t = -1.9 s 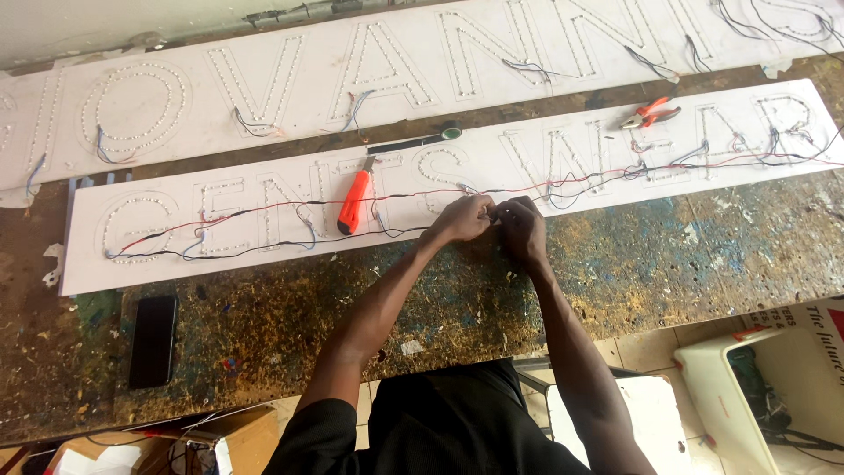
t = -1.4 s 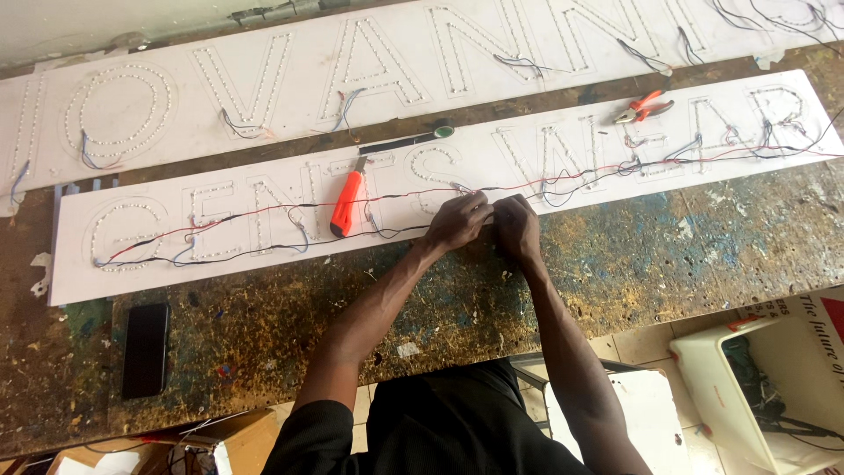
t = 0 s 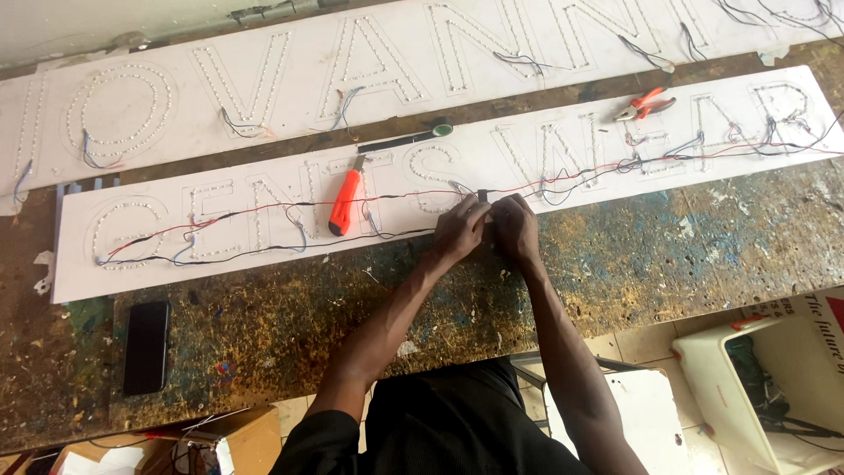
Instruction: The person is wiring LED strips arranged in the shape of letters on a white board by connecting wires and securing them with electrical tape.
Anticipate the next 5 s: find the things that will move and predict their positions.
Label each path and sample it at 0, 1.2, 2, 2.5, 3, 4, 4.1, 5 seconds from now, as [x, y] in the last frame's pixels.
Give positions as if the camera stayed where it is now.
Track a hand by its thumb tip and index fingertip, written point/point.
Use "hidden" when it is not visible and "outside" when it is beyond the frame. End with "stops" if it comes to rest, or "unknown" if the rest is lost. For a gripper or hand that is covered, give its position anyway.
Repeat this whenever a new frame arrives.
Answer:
left hand: [483, 213]/[491, 209] [480, 211]/[490, 200] [480, 201]/[478, 206] [479, 198]/[478, 199] [471, 207]/[469, 175] [476, 205]/[480, 208] [478, 207]/[481, 211] [477, 204]/[475, 207]

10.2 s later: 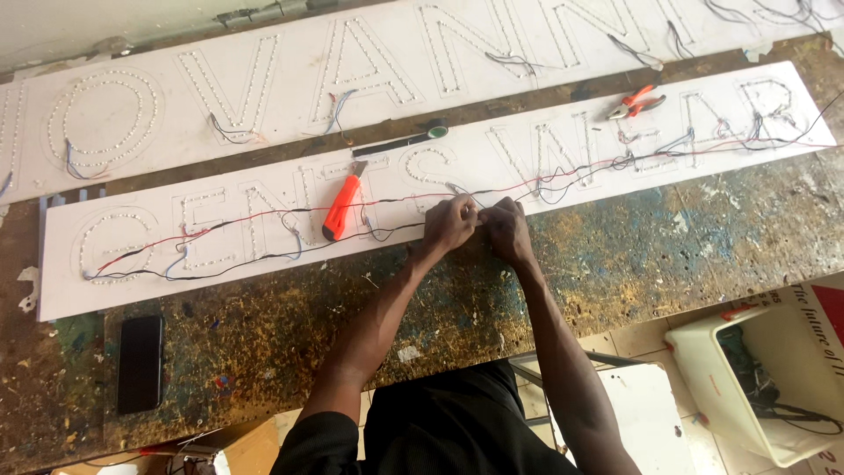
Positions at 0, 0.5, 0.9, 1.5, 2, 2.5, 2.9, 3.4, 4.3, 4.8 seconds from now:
right hand: [481, 213]/[480, 217] [479, 209]/[478, 215] [477, 212]/[477, 214] [480, 215]/[477, 214] [482, 212]/[479, 216] [484, 215]/[479, 212] [492, 216]/[493, 203] [486, 216]/[484, 212] stops

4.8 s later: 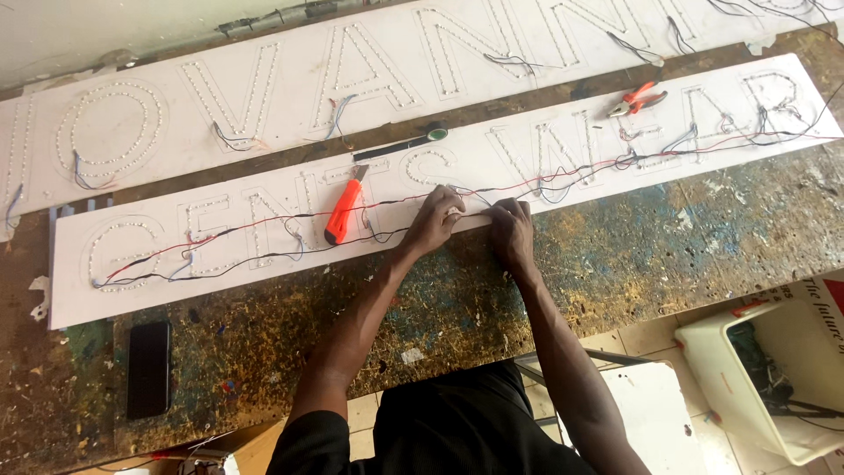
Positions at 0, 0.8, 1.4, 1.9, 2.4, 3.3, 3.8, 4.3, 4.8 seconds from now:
long strip of black electrical tape: [381, 149] [381, 149] [381, 149] [381, 149] [377, 150] [383, 147] [379, 144] [381, 151] [406, 138]
left hand: [461, 216]/[465, 211] [450, 211]/[450, 204] [447, 201]/[448, 194] [383, 157]/[376, 130] [347, 162]/[353, 145] [355, 146]/[357, 146] [352, 144]/[354, 148] [349, 149]/[356, 147] [400, 147]/[401, 149]
right hand: [495, 215]/[484, 214] [469, 232]/[466, 219] [470, 232]/[460, 216] [471, 229]/[462, 217] [470, 230]/[462, 217] [466, 227]/[460, 216] [467, 226]/[460, 214] [462, 213]/[462, 202] [463, 210]/[464, 205]

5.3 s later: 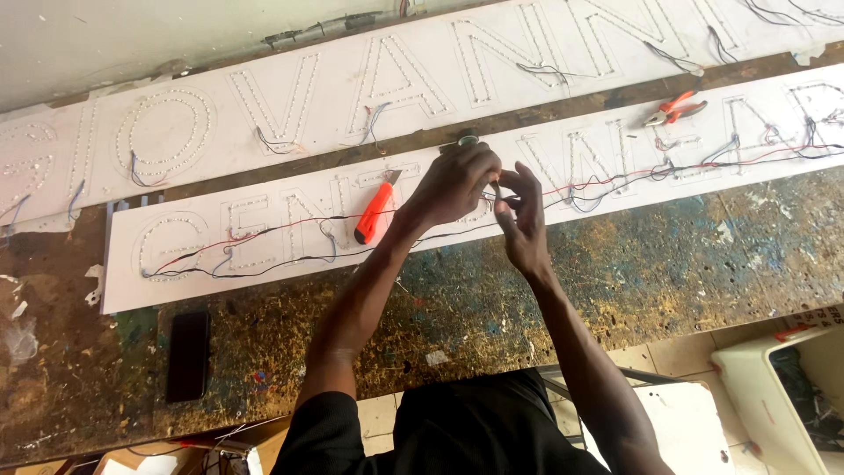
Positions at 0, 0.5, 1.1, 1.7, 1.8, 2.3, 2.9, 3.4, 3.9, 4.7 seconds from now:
long strip of black electrical tape: [496, 189] [531, 217] [576, 235] [596, 247] [606, 239] [619, 222] [620, 211] [612, 212] [617, 202] [614, 200]
long black wire: [491, 224] [491, 224] [529, 222] [553, 213] [555, 211] [554, 209] [575, 204] [569, 198] [574, 194] [567, 199]
left hand: [497, 174]/[494, 176] [522, 201]/[530, 187] [570, 227]/[572, 215] [607, 222]/[606, 196] [605, 222]/[600, 199] [598, 202]/[599, 201] [615, 194]/[622, 188] [606, 192]/[614, 178] [612, 187]/[617, 175] [613, 184]/[622, 179]
right hand: [500, 201]/[513, 163] [530, 219]/[523, 223] [576, 233]/[575, 234] [600, 241]/[604, 236] [608, 238]/[610, 234] [622, 210]/[620, 209] [623, 205]/[621, 203] [608, 197]/[603, 198] [615, 190]/[612, 184] [617, 192]/[612, 185]

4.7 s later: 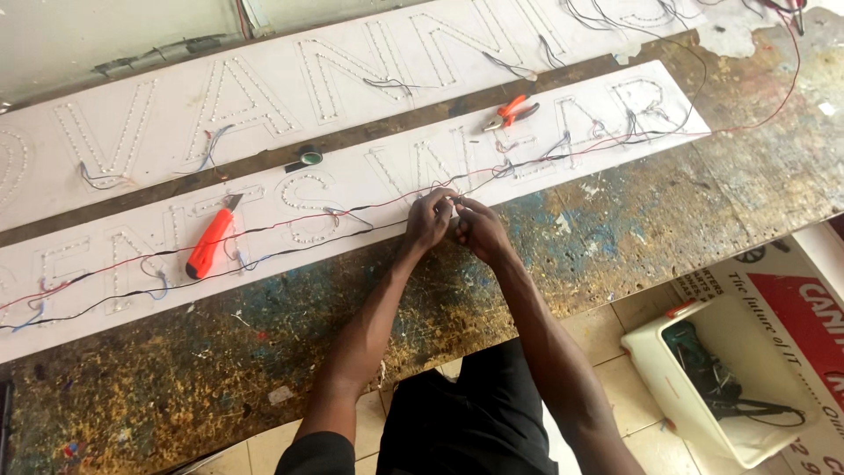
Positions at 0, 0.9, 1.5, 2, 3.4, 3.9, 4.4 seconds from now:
long strip of black electrical tape: [455, 214] [461, 213] [467, 220] [477, 215] [457, 221] [440, 212] [437, 214]
long black wire: [417, 216] [408, 217] [405, 220] [405, 220] [394, 219] [393, 223] [386, 225]
left hand: [451, 198]/[461, 192] [441, 202]/[451, 196] [440, 202]/[450, 197] [440, 203]/[449, 198] [430, 195]/[438, 190] stops
right hand: [458, 205]/[457, 198] [475, 225]/[469, 226] [486, 231]/[477, 218] [503, 229]/[508, 200] [484, 186]/[480, 184] [444, 204]/[443, 194] [440, 201]/[433, 202]

